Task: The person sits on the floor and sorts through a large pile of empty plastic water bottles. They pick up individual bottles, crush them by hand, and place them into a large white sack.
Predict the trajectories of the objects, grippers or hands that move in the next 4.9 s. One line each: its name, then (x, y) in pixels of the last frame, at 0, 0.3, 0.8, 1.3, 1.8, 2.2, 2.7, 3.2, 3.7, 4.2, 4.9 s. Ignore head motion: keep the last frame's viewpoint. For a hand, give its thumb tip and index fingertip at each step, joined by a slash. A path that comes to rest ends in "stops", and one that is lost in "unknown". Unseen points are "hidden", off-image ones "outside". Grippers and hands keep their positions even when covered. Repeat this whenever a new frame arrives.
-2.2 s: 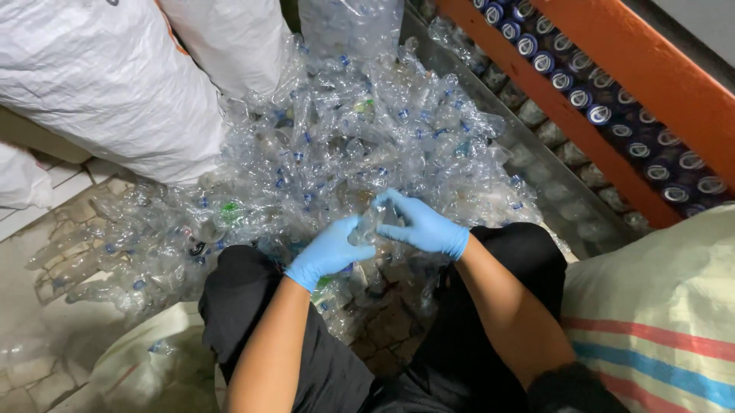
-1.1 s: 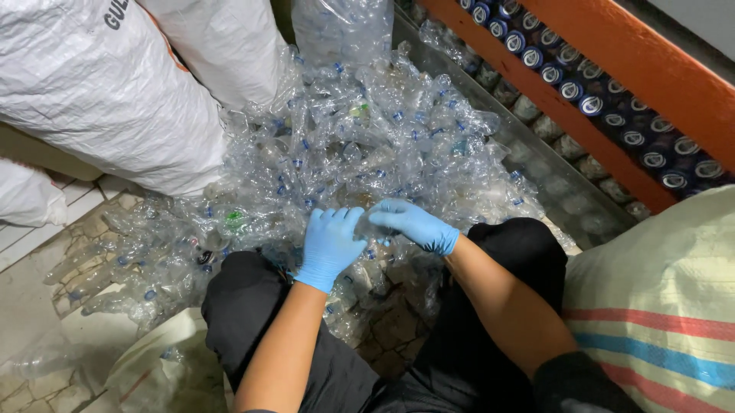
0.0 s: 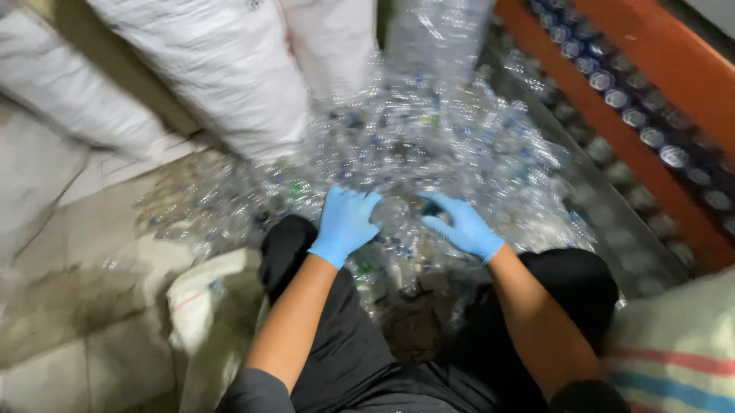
clear plastic bottle: (388, 213) (284, 227) (230, 286) hidden hidden hidden hidden hidden hidden hidden hidden
clear plastic bottle with blue neck ring: hidden hidden hidden hidden hidden (427, 255) (407, 198) (391, 229) (374, 248) (387, 229) (386, 241)
left hand: (373, 221)/(373, 204) (274, 239)/(268, 222) (236, 304)/(205, 275) (332, 176)/(320, 141) (397, 202)/(389, 192) (392, 199)/(384, 193) (396, 211)/(394, 182) (387, 235)/(372, 212) (374, 227)/(369, 222) (298, 218)/(295, 207) (365, 239)/(365, 221)
right hand: (417, 225)/(414, 197) (430, 235)/(428, 220) (430, 236)/(429, 228) (439, 247)/(443, 241) (456, 263)/(461, 262) (427, 256)/(440, 256) (399, 187)/(399, 187) (407, 246)/(404, 221) (385, 275)/(390, 259) (406, 250)/(409, 233) (411, 253)/(411, 237)

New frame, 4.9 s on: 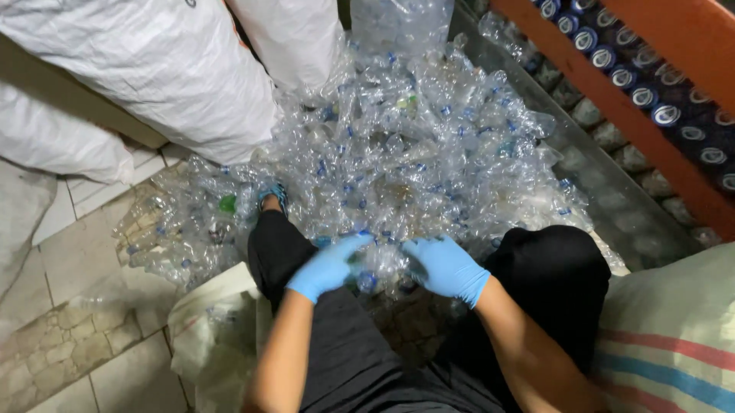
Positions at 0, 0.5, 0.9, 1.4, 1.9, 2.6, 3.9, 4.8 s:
clear plastic bottle with blue neck ring: (385, 264) (382, 263) (391, 266) (395, 271) (377, 266) (372, 252) (229, 350) hidden
left hand: (362, 266)/(360, 244) (405, 266)/(394, 260) (410, 273)/(395, 263) (408, 276)/(399, 262) (381, 249)/(370, 247) (387, 238)/(380, 239) (239, 332)/(212, 348) (398, 298)/(398, 280)
right hand: (413, 275)/(412, 256) (408, 285)/(412, 266) (408, 292)/(409, 274) (406, 301)/(416, 285) (396, 293)/(404, 267) (405, 244)/(399, 263) (374, 296)/(364, 284) (432, 227)/(439, 213)

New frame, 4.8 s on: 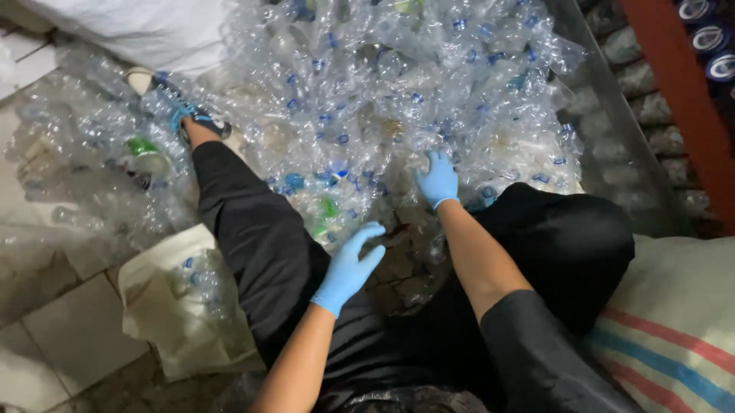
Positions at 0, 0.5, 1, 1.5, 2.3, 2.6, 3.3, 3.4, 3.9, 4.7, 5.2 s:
clear plastic bottle: hidden hidden (410, 137) (392, 213) (397, 236) (411, 255) (404, 236) (404, 252) (405, 238) (268, 274) (166, 304)
left hand: (382, 250)/(383, 231) (385, 244)/(385, 233) (384, 247)/(383, 236) (409, 250)/(369, 192) (409, 280)/(384, 257) (394, 289)/(416, 253) (410, 268)/(393, 259) (401, 266)/(407, 278) (402, 264)/(395, 268) (305, 299)/(272, 278) (196, 311)/(163, 306)
right hand: (418, 169)/(426, 153) (414, 136)/(419, 98) (405, 149)/(419, 129) (391, 231)/(401, 191) (399, 214)/(404, 190) (440, 242)/(406, 198) (415, 216)/(406, 189) (439, 240)/(406, 193) (422, 207)/(414, 217) (407, 223)/(391, 199) (391, 232)/(378, 216)

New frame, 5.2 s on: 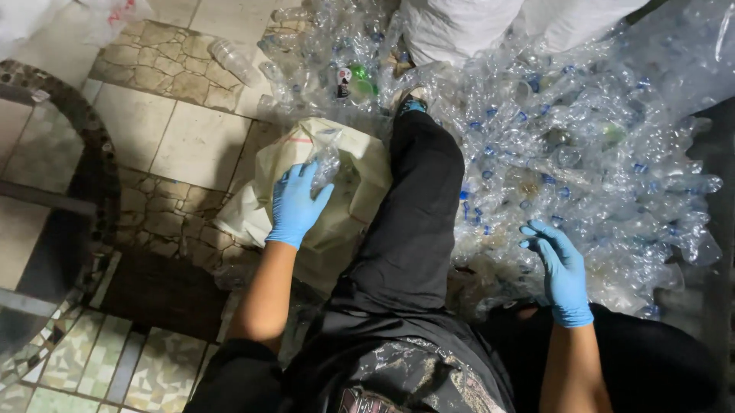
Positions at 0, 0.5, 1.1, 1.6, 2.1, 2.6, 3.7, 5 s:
clear plastic bottle: hidden hidden hidden (501, 185) (521, 182) (558, 221) (663, 195) (558, 209)
left hand: (333, 190)/(319, 167) (402, 164)/(385, 118) (521, 148)/(526, 119) (511, 156)/(514, 128) (527, 174)/(520, 171) (532, 244)/(526, 254) (480, 156)/(501, 170) (521, 253)/(508, 228)
right hand: (539, 241)/(533, 224) (532, 199)/(532, 194) (479, 186)/(492, 167) (492, 191)/(504, 184) (519, 198)/(543, 171) (569, 205)/(590, 193) (590, 208)/(612, 216) (604, 212)/(625, 175)

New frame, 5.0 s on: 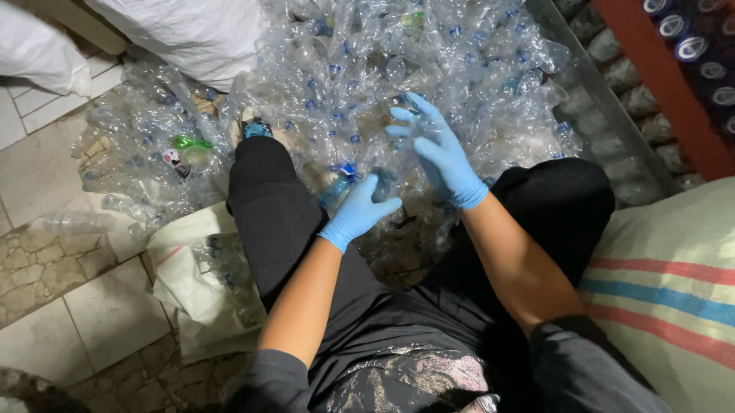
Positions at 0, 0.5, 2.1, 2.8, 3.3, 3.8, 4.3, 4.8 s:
clear plastic bottle: (393, 155) (400, 165) (387, 160) (360, 177) (166, 285) hidden hidden hidden
left hand: (406, 204)/(386, 189) (402, 195)/(394, 189) (403, 202)/(368, 142) (383, 210)/(351, 146) (201, 289)/(135, 272) (247, 286)/(203, 260) (283, 142)/(236, 103) (364, 148)/(352, 128)
right hand: (405, 145)/(404, 96) (387, 155)/(395, 123) (378, 170)/(389, 127) (370, 213)/(375, 124) (383, 193)/(379, 143) (393, 183)/(383, 152) (398, 185)/(399, 169) (391, 216)/(388, 201)

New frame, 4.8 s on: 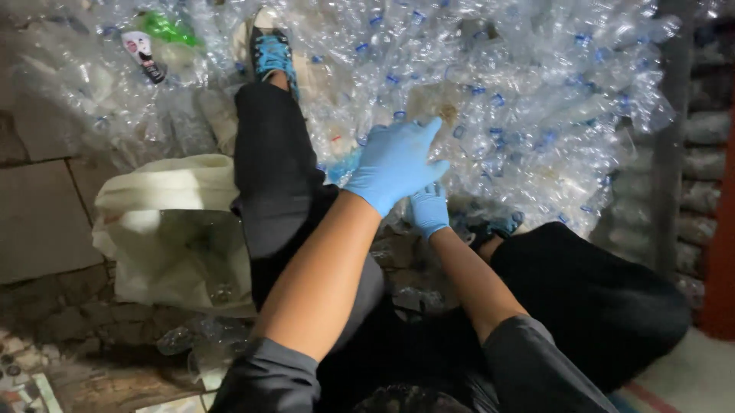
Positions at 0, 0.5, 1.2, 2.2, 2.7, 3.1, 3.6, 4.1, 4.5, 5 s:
small clear bottle with blue neck ring: hidden hidden (452, 194) (504, 196) (531, 260) (526, 269) (525, 260) (492, 234) (279, 213) (195, 214)
left hand: (444, 164)/(437, 128) (429, 170)/(428, 126) (448, 212)/(433, 201) (475, 225)/(475, 212) (522, 296)/(516, 291) (507, 301)/(510, 288) (517, 297)/(523, 285) (482, 274)/(486, 261) (294, 258)/(282, 231) (208, 241)/(157, 216)
right hand: (407, 211)/(410, 192) (408, 187)/(410, 179) (450, 207)/(462, 184) (517, 162)/(520, 168) (537, 238)/(539, 233) (547, 266)/(539, 254) (538, 247)/(530, 234) (548, 236)/(507, 192) (526, 181)/(504, 156) (485, 179)/(467, 170)

